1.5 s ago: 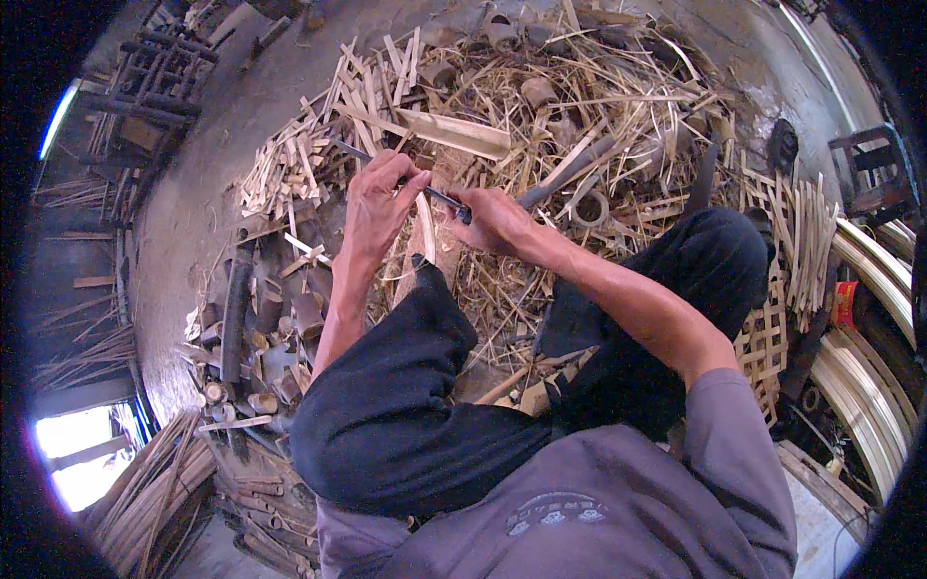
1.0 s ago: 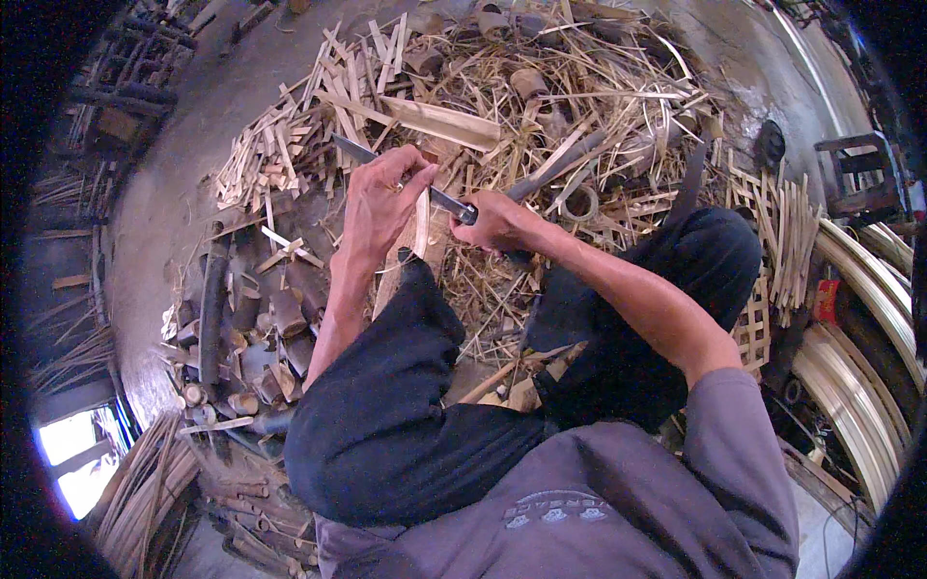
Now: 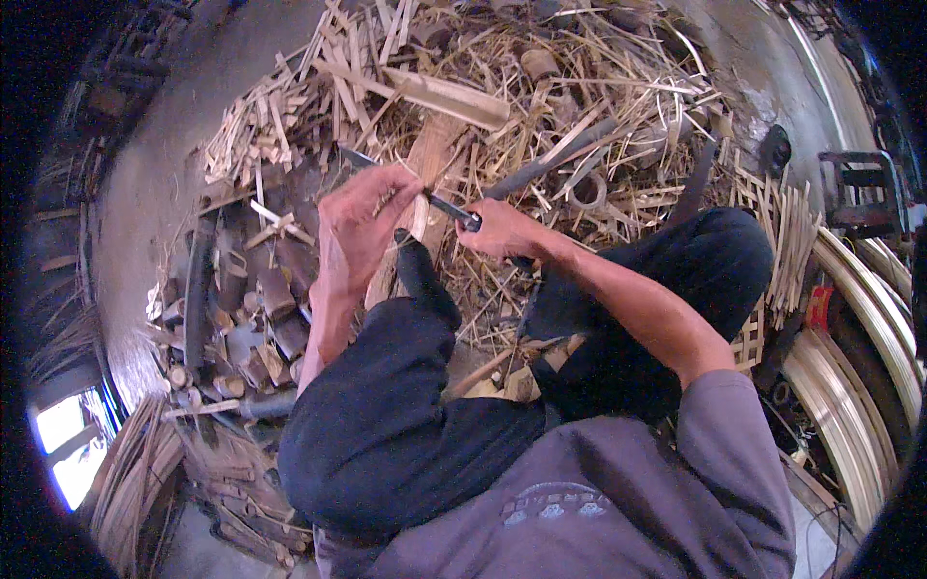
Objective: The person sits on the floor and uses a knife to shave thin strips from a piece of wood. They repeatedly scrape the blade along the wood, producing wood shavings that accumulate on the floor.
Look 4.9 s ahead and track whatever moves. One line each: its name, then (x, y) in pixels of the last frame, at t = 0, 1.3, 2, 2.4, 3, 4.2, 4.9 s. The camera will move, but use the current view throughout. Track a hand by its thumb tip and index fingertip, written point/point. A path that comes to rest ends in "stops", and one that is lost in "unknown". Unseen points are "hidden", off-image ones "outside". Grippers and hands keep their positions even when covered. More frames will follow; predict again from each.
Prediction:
long knife with dark handle: (432, 200) (426, 218) (422, 235) (412, 243) (424, 248) (461, 213) (416, 281)
pale bamboo slat: (416, 217) (409, 208) (385, 202) (364, 225) (383, 200) (321, 250) (347, 277)
flat tan bamboo slat: hidden (419, 158) (410, 165) (410, 165) (395, 147) (406, 138) (420, 141)
left hand: (416, 187)/(407, 183) (414, 171)/(409, 174) (379, 180)/(381, 201) (351, 211)/(367, 222) (406, 166)/(410, 156) (288, 218)/(295, 207) (279, 299)/(312, 284)
right hand: (462, 235)/(469, 232) (450, 247)/(458, 243) (447, 264)/(456, 264) (447, 279)/(455, 279) (445, 273)/(454, 272) (478, 255)/(486, 233) (448, 308)/(466, 301)

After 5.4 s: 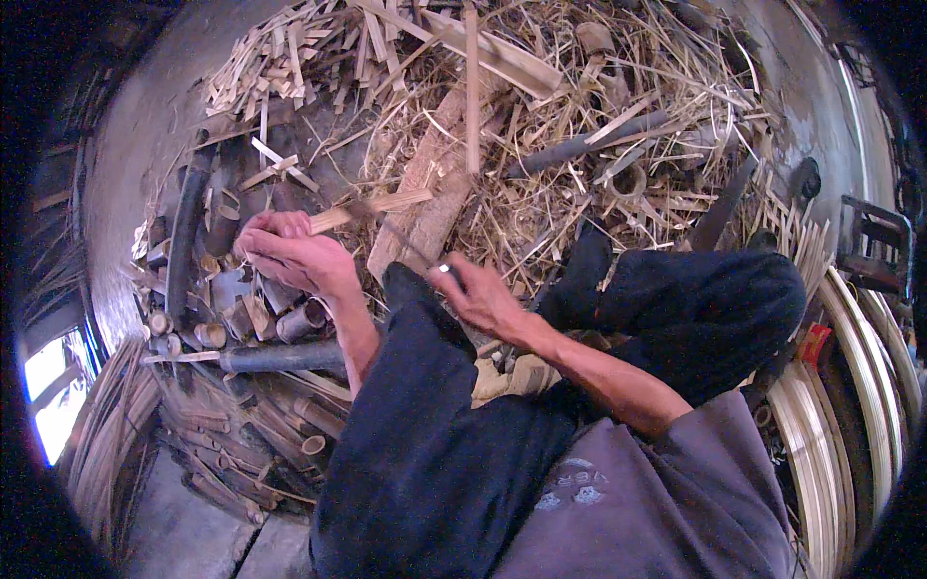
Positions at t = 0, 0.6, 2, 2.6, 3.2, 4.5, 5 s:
long knife with dark handle: (407, 243) (408, 248) (466, 221) (466, 221) (466, 221) (457, 198) (477, 183)
pale bamboo slat: (340, 216) (349, 229) (372, 226) hidden hidden hidden hidden
flat tan bamboo slat: (472, 90) (472, 90) (472, 90) (467, 69) (330, 174) (374, 272) (380, 250)
left hand: (237, 235)/(269, 213) (257, 242)/(293, 237) (284, 183)/(319, 179) (381, 262)/(395, 259) (372, 215)/(383, 206) (381, 281)/(392, 280) (379, 282)/(384, 290)
right hand: (433, 274)/(447, 273) (450, 269)/(466, 269) (457, 277)/(471, 281) (476, 150)/(482, 137) (493, 264)/(497, 220) (500, 233)/(519, 218) (515, 213)/(538, 208)

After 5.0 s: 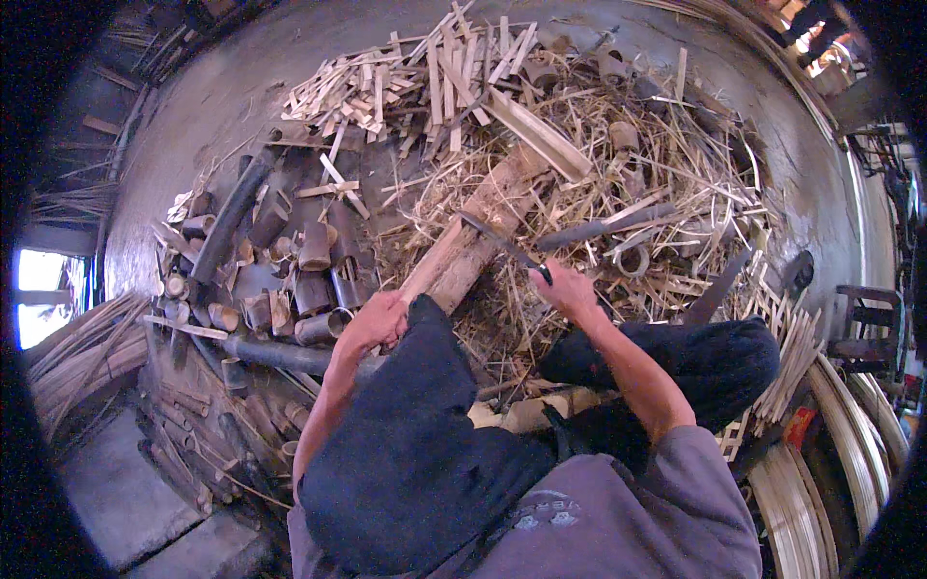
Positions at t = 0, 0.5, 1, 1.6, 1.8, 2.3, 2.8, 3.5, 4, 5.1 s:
long knife with dark handle: (507, 246) (553, 207) (482, 264) (497, 205) (440, 200) (524, 183) (481, 227) (490, 240) stops
flat tan bamboo slat: (430, 265) (439, 258) (446, 252) (424, 230) (374, 220) (443, 234) (382, 186) (417, 200) hidden hidden
left hand: (410, 305)/(411, 314) (384, 323)/(399, 328) (410, 297)/(402, 302) (368, 242)/(322, 230) (408, 238)/(405, 225) (413, 305)/(430, 289) (375, 178)/(394, 161) (410, 228)/(415, 218) (452, 308)/(443, 297) (462, 206)/(451, 188)
right hand: (535, 275)/(554, 276) (548, 228)/(563, 232) (503, 287)/(518, 276) (500, 237)/(521, 239) (458, 247)/(477, 247) (527, 204)/(542, 206) (480, 248)/(481, 244) (456, 282)/(453, 294) (514, 143)/(520, 138) (505, 256)/(508, 244)

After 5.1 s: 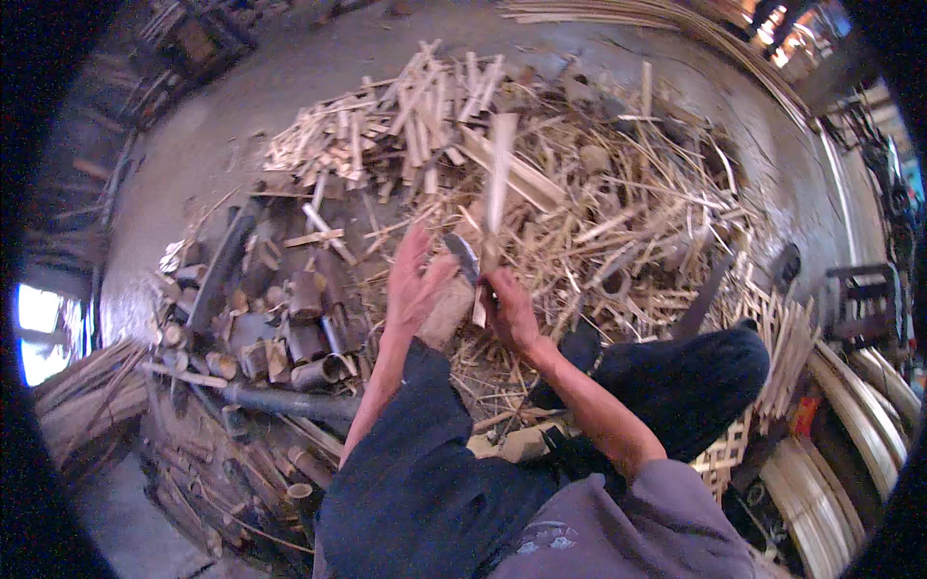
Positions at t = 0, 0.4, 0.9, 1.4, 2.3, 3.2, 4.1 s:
long knife with dark handle: (469, 266) (472, 288) (480, 280) (481, 242) (415, 275) (424, 267) (463, 276)
bamboo slat with dark outer skin: (495, 203) (371, 264) (395, 275) (394, 256) (431, 284) (428, 276) (438, 251)
left hand: (440, 249)/(428, 233) (352, 227)/(369, 221) (360, 250)/(415, 240) (398, 237)/(394, 221) (445, 289)/(446, 278) (420, 298)/(405, 269) (451, 191)/(450, 181)
right hand: (487, 293)/(488, 281) (493, 332)/(490, 301) (500, 319)/(502, 290) (520, 317)/(516, 290) (483, 325)/(468, 284) (475, 313)/(482, 298) (480, 311)/(483, 291)

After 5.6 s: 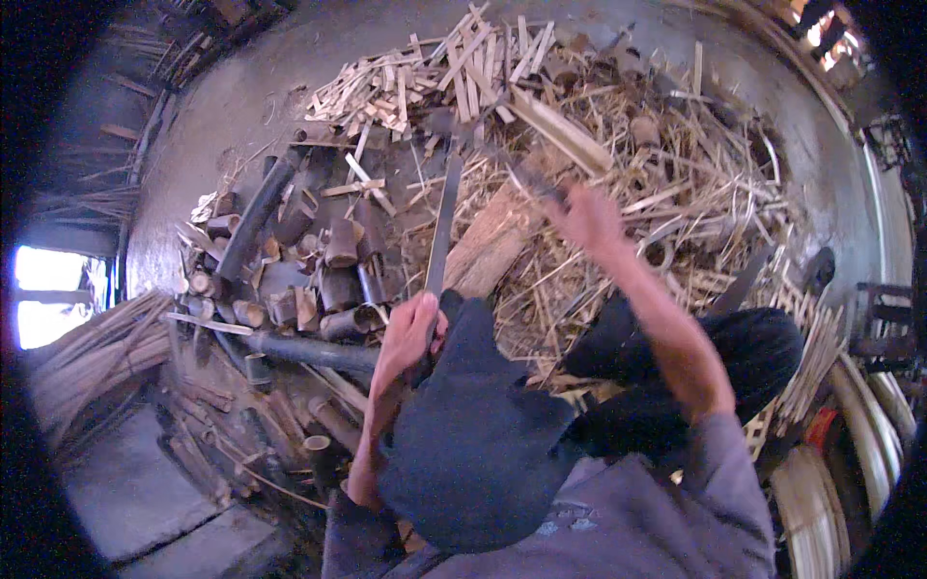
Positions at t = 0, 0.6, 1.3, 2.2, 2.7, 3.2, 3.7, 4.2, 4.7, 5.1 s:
long knife with dark handle: (533, 179) (460, 204) (436, 249) (529, 214) (528, 264) (466, 264) (469, 259) (438, 281) (401, 248) (498, 258)
bamboo slat with dark outer skin: (439, 253) (449, 299) (444, 227) (403, 249) (405, 220) (408, 224) (417, 226) (410, 229) (429, 231) (425, 231)
left hand: (435, 298)/(444, 304) (430, 291)/(469, 295) (447, 274)/(450, 275) (386, 246)/(411, 209) (412, 213)/(410, 205) (341, 207)/(361, 202) (348, 212)/(361, 208) (338, 217)/(355, 220) (336, 228)/(371, 247) (333, 227)/(368, 247)
right hand: (552, 204)/(568, 195) (522, 211)/(526, 192) (507, 242)/(510, 234) (538, 246)/(550, 235) (537, 305)/(545, 275) (483, 290)/(492, 288) (486, 286)/(496, 289) (482, 300)/(495, 304) (445, 288)/(458, 286) (516, 287)/(528, 296)

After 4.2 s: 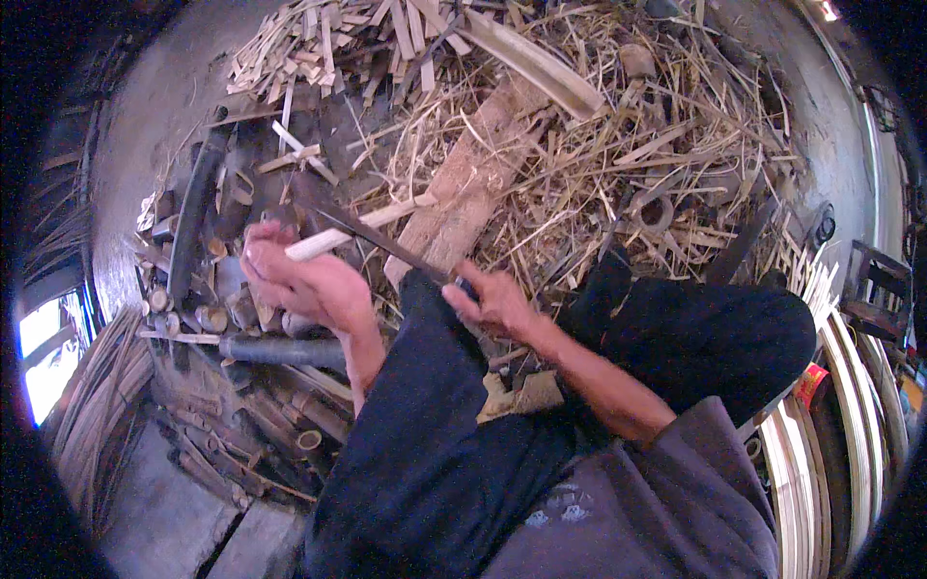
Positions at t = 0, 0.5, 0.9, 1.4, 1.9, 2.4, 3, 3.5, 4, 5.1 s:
long knife with dark handle: (403, 255) (350, 237) (472, 216) (485, 217) (487, 208) (480, 221) (412, 241) (454, 210) (478, 216) (558, 89)
bamboo slat with dark outer skin: (352, 229) (377, 230) (372, 227) (363, 220) (339, 231) (363, 231) (367, 228) (365, 224) (366, 222) (382, 171)
left hand: (254, 242)/(280, 230) (255, 259)/(307, 264) (252, 256)/(304, 262) (260, 232)/(296, 231) (325, 211)/(362, 187) (307, 209)/(325, 203) (280, 235)/(317, 241) (278, 228)/(309, 236) (276, 230)/(305, 239) (396, 164)/(400, 153)
right hand: (456, 275)/(472, 272) (409, 283)/(426, 272) (495, 252)/(509, 257) (497, 249)/(510, 255) (504, 243)/(514, 249) (499, 257)/(509, 259) (457, 279)/(469, 269) (472, 241)/(482, 236) (484, 248)/(496, 250) (567, 198)/(560, 178)

